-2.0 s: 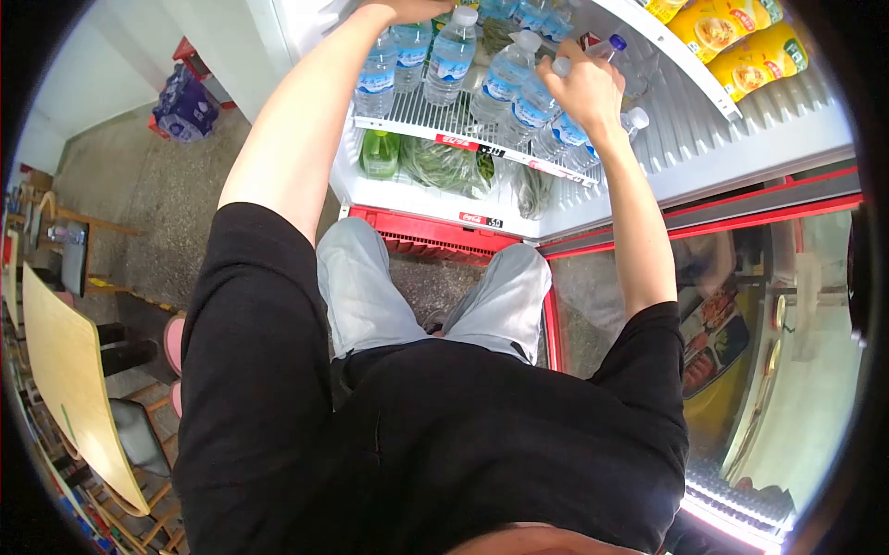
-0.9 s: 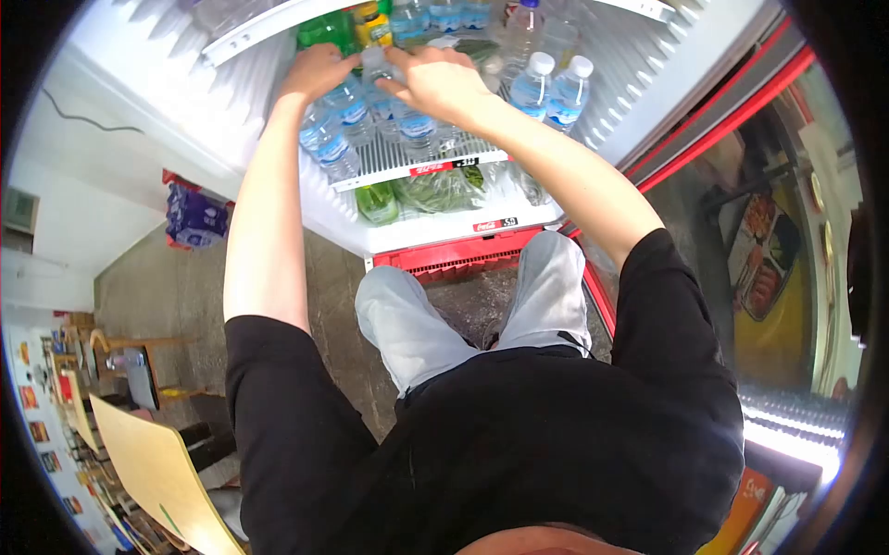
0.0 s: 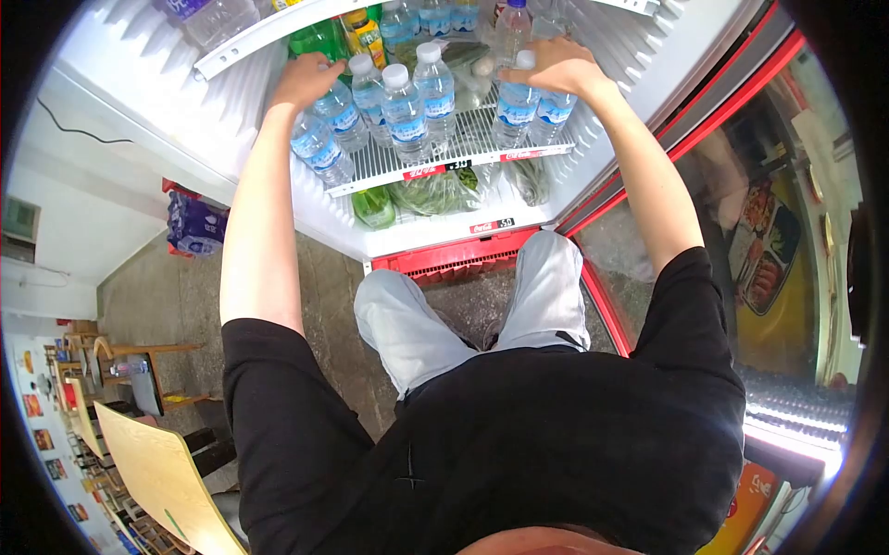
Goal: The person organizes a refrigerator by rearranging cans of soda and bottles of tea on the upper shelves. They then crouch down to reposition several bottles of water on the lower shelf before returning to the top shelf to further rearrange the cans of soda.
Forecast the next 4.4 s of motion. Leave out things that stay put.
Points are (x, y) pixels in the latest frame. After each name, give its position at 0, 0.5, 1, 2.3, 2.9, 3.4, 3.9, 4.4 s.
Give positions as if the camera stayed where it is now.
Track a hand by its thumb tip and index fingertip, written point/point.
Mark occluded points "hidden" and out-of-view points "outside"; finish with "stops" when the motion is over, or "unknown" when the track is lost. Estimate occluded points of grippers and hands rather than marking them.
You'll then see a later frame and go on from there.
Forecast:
small water bottle with blue label: (553, 107) (551, 111) (551, 108) (556, 108) (565, 99) stops
right hand: (503, 76)/(528, 51) (519, 41)/(531, 45) (540, 56)/(552, 56) (510, 68)/(512, 54) (558, 54)/(557, 42) (563, 59)/(571, 46) (536, 81)/(532, 60) (529, 73)/(534, 54)

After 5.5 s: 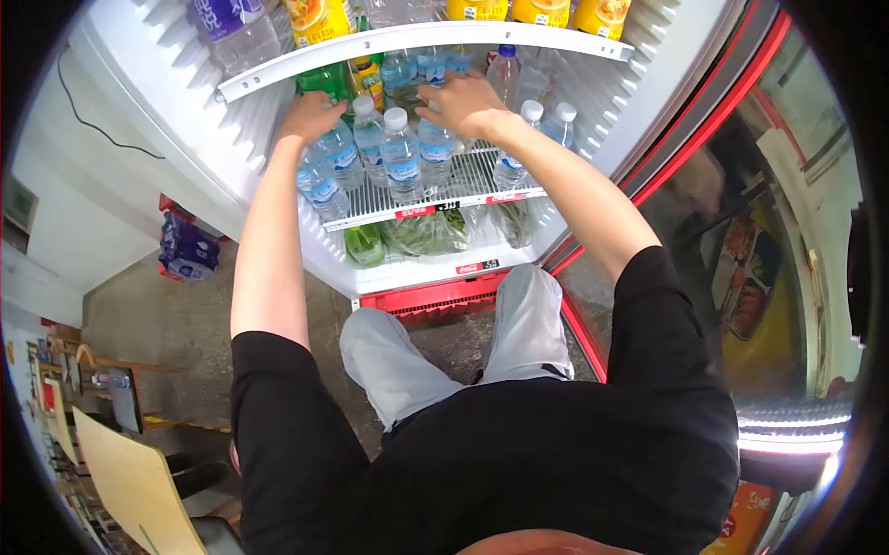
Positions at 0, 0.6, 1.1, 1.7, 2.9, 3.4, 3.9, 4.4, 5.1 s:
small water bottle with blue label: (371, 142) (371, 142) (371, 142) (371, 142) (371, 142) (371, 142) (381, 152) (394, 164) (393, 163)
small water bottle with blue label: (400, 158) (400, 158) (400, 158) (400, 158) (429, 150) stops
small water bottle with blue label: (435, 143) (458, 152) (460, 156) (475, 154) stops
left hand: (346, 104)/(326, 109) (348, 105)/(329, 109) (346, 105)/(326, 110) (348, 106)/(328, 108) (342, 89)/(333, 97) (369, 84)/(349, 78) (386, 113)/(360, 104) (403, 135)/(391, 119) (370, 89)/(357, 95)
right hand: (419, 114)/(423, 95) (446, 119)/(461, 105) (442, 124)/(454, 116) (452, 121)/(470, 105) (410, 114)/(420, 101) (406, 114)/(431, 114) (411, 112)/(432, 114) (416, 126)/(431, 115) (419, 124)/(431, 113)

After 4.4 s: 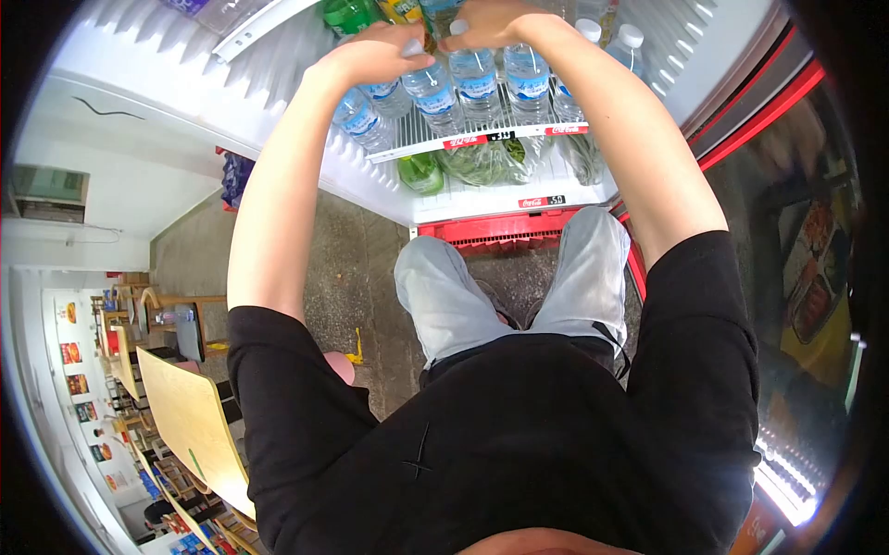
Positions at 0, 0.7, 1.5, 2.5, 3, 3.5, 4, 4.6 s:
left hand: (433, 60)/(421, 44) (389, 14)/(379, 22) (379, 61)/(375, 57) (390, 72)/(376, 73) (388, 53)/(374, 67) (430, 65)/(414, 38) (433, 40)/(409, 40) (402, 52)/(366, 63)
right hand: (447, 49)/(470, 36) (451, 46)/(470, 34) (446, 46)/(471, 35) (450, 57)/(479, 34) (455, 59)/(480, 45) (460, 61)/(483, 50) (457, 58)/(478, 48) (456, 59)/(477, 45)

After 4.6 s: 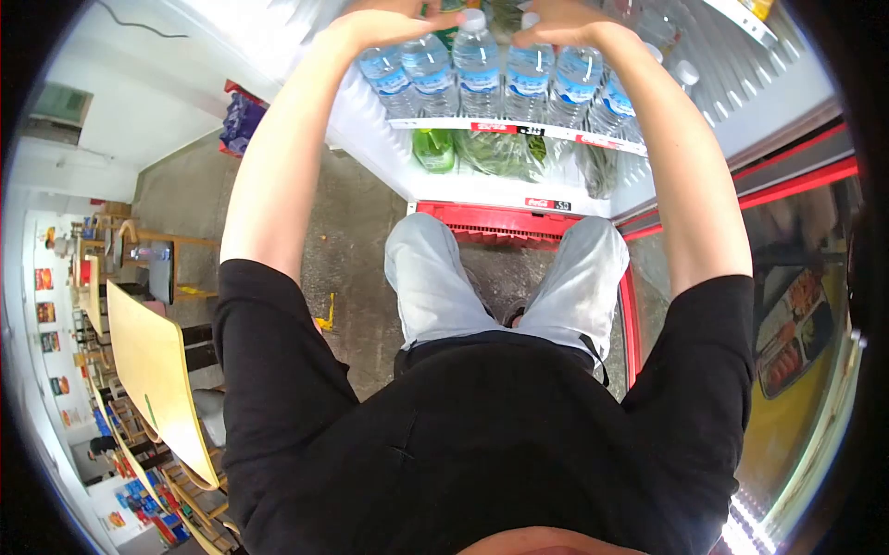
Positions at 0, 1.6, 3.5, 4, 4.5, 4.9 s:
small water bottle with blue label: (674, 87) (674, 87) hidden (661, 107) (660, 109) (652, 106)
left hand: (466, 22)/(421, 23) (378, 42)/(366, 36) unknown

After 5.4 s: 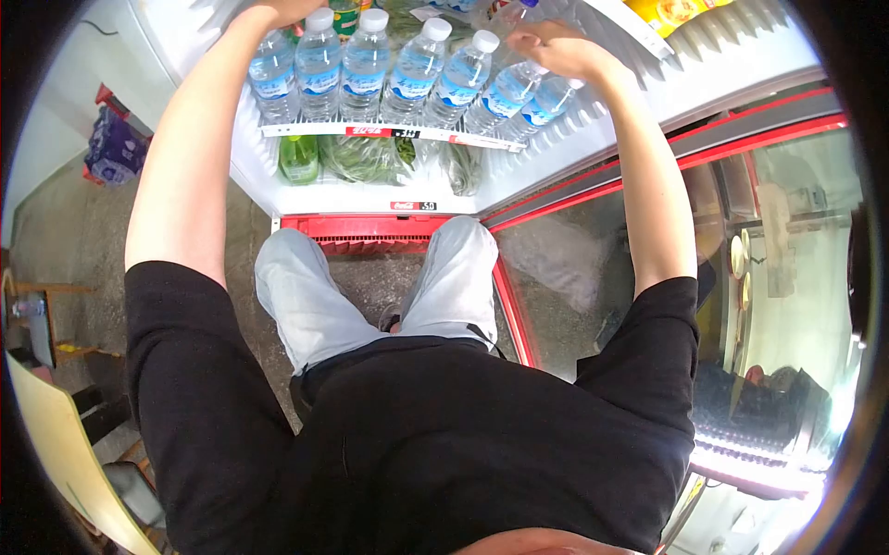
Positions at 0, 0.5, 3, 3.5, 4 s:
left hand: outside/(314, 6) outside/(316, 11) outside/(311, 7) outside outside
right hand: (508, 51)/(512, 40) (514, 9)/(526, 15) (420, 37)/(422, 24) (434, 40)/(436, 33) (397, 25)/outside

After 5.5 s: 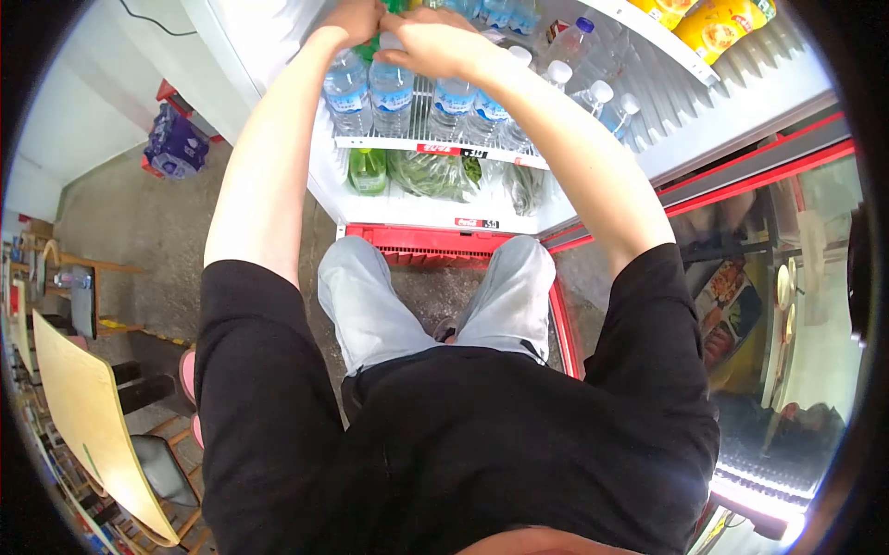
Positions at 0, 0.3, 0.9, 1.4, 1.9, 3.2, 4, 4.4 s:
small water bottle with blue label: (347, 94) (347, 94) (347, 94) (347, 94) (347, 94) (348, 92) (367, 88) (367, 86)
small water bottle with blue label: (392, 90) (396, 91) (407, 92) stops
left hand: (372, 18)/(367, 22) (375, 16)/(367, 22) (374, 15)/(366, 21) (378, 18)/(369, 21) (384, 24)/(375, 31) (357, 46)/(347, 39) (391, 13)/(357, 28) outside
right hand: (381, 59)/(389, 32) (394, 55)/(390, 33) (405, 57)/(408, 37) (407, 58)/(416, 39) (501, 4)/(515, 15) (510, 30)/(520, 39) stops

